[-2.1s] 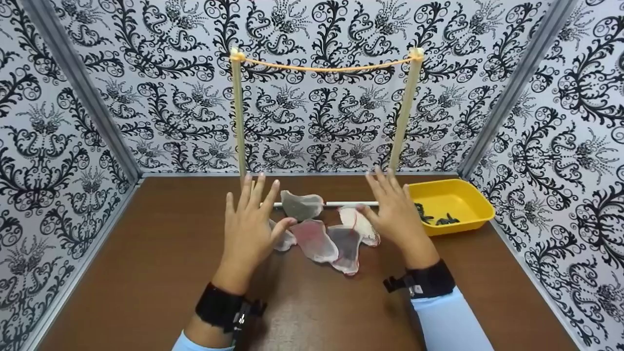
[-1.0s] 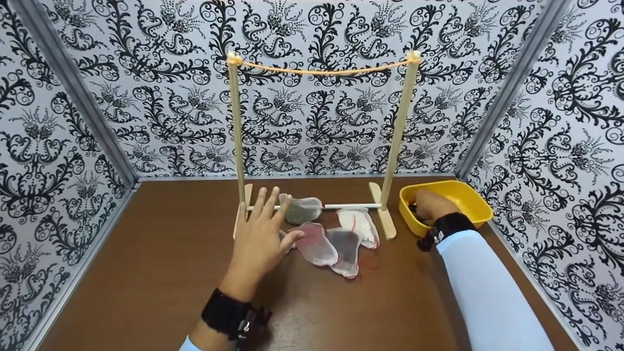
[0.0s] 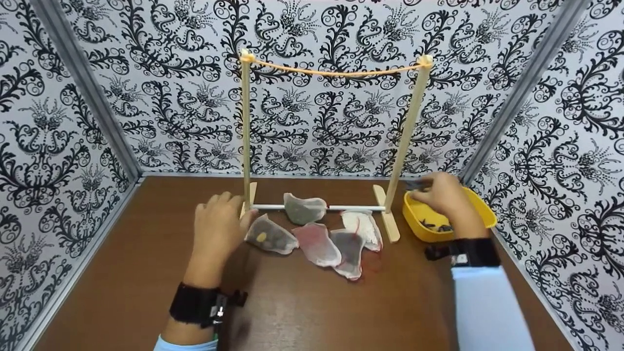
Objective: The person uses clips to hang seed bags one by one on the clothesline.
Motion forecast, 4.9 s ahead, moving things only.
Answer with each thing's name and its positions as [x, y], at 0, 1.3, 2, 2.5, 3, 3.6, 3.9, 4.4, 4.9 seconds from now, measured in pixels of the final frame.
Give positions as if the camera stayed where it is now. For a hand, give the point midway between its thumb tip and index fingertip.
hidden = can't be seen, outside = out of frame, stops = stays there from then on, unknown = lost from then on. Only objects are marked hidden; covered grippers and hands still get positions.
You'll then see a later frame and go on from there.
mesh bag of red seeds: [317, 244] [317, 244] [317, 244] [317, 242] [314, 224] [355, 155] [376, 119] [383, 105] [376, 108]
dark green clip: [413, 184] [305, 224] [295, 227] [295, 227] [293, 224] [297, 194] [334, 114] [364, 67] [371, 82]
left hand: [252, 209] [304, 230] [291, 235] [285, 231] [282, 228] [283, 192] [316, 118] [355, 65] [362, 77]
right hand: [411, 193] [309, 228] [338, 259] [335, 260] [323, 226] [366, 144] [391, 106] [401, 85] [395, 85]

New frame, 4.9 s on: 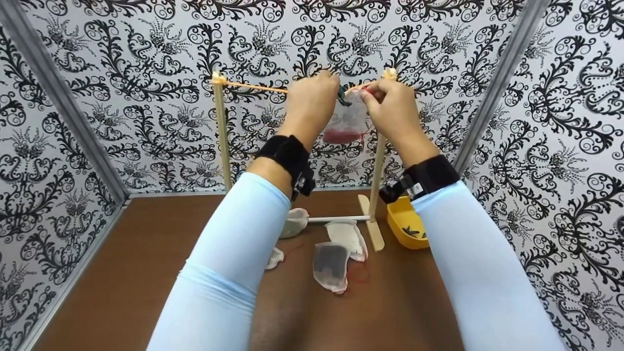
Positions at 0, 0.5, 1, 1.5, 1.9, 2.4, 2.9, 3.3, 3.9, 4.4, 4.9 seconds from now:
mesh bag of red seeds: [346, 121] [351, 123] [345, 135] [341, 138] stops
dark green clip: hidden hidden hidden hidden hidden hidden hidden [407, 219] [381, 195] [322, 210] [303, 214]
left hand: [331, 92] [336, 102] [275, 182] [229, 242] [232, 251] [231, 251] [232, 251] [232, 251] [233, 251] [231, 241] [282, 221]
right hand: [362, 98] [361, 102] [361, 111] [363, 116] [396, 124] [407, 214] [413, 239] [406, 225] [375, 198] [329, 206] [310, 219]

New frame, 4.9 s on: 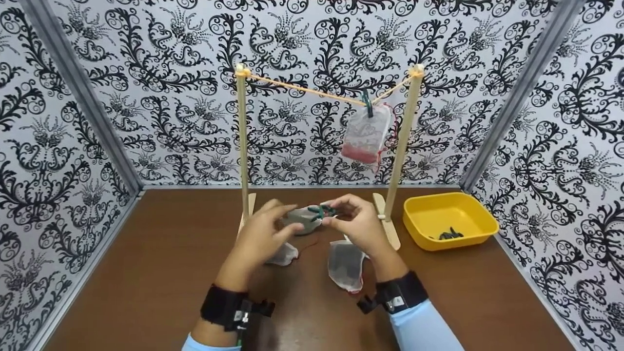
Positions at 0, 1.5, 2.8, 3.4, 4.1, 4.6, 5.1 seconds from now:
mesh bag of black seeds: [345, 265] [340, 265] [337, 223] [348, 161] [349, 133] stops
dark green clip: [322, 212] [292, 215] [287, 217] [311, 145] [330, 91] [336, 103] [336, 107]
left hand: [300, 218] [286, 218] [280, 217] [305, 147] [330, 86] [334, 96] [336, 102]
right hand: [328, 217] [357, 269] [342, 222] [359, 157] [362, 124] stops

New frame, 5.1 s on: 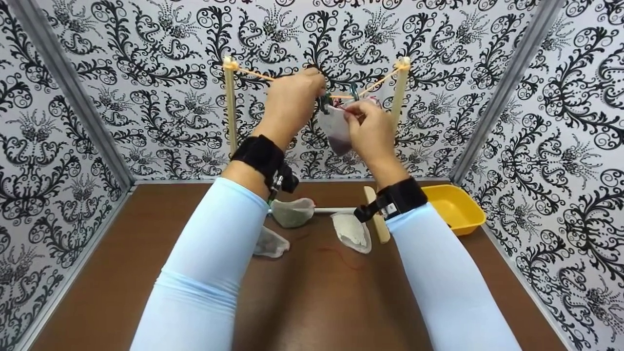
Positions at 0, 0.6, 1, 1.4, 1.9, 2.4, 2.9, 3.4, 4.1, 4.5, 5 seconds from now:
mesh bag of black seeds: [335, 130] [336, 131] [333, 134] [325, 138] stops
dark green clip: hidden hidden hidden hidden hidden hidden hidden hidden [408, 201] [380, 195] [322, 213]
left hand: [324, 95] [329, 96] [302, 140] [263, 208] [237, 232] [238, 239] [240, 239] [239, 240] [238, 239] [235, 238] [261, 222]
right hand: [347, 115] [345, 117] [344, 123] [340, 133] [399, 133] [418, 194] [429, 231] [424, 231] [410, 201] [383, 191] [327, 208]

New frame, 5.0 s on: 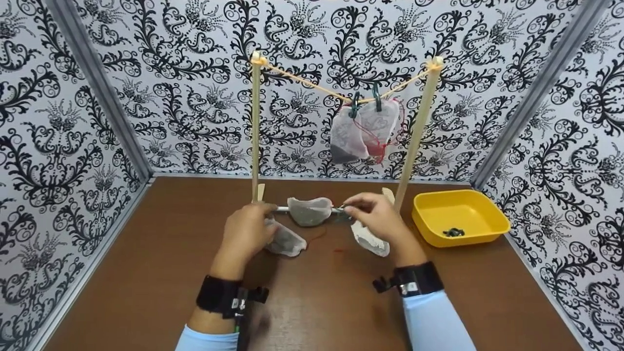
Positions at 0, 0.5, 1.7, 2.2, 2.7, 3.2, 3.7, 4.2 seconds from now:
mesh bag of white seeds: [370, 239] hidden [368, 233] [362, 236] [360, 238] [356, 231] [371, 227] [396, 190]
dark green clip: [341, 214] [328, 223] [313, 219] [303, 213] [303, 213] [302, 214] [306, 214] [321, 139]
left hand: [280, 220] [318, 227] [308, 222] [296, 225] [294, 224] [295, 225] [296, 220] [312, 143]
right hand: [346, 209] [332, 220] [383, 243] [374, 248] [373, 243] [368, 229] [376, 208] [404, 173]

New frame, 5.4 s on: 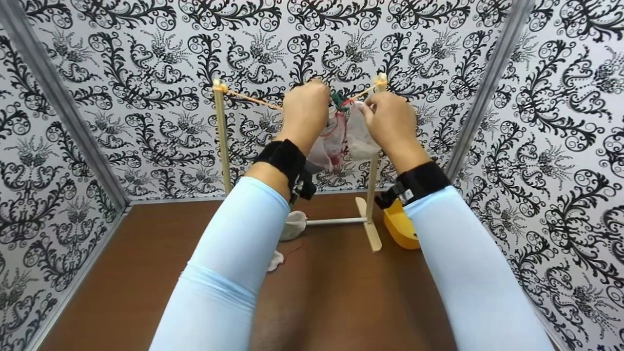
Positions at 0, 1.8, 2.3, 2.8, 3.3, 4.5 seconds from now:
mesh bag of white seeds: [362, 134] [351, 144] stops
dark green clip: [337, 99] [349, 117] stops
dark green clip: hidden hidden hidden hidden [414, 229] [309, 215]
left hand: [325, 101] [237, 234] [227, 257] [226, 255] [226, 256] [282, 225]
right hand: [363, 110] [398, 160] [418, 228] [426, 237] [420, 226] [313, 215]

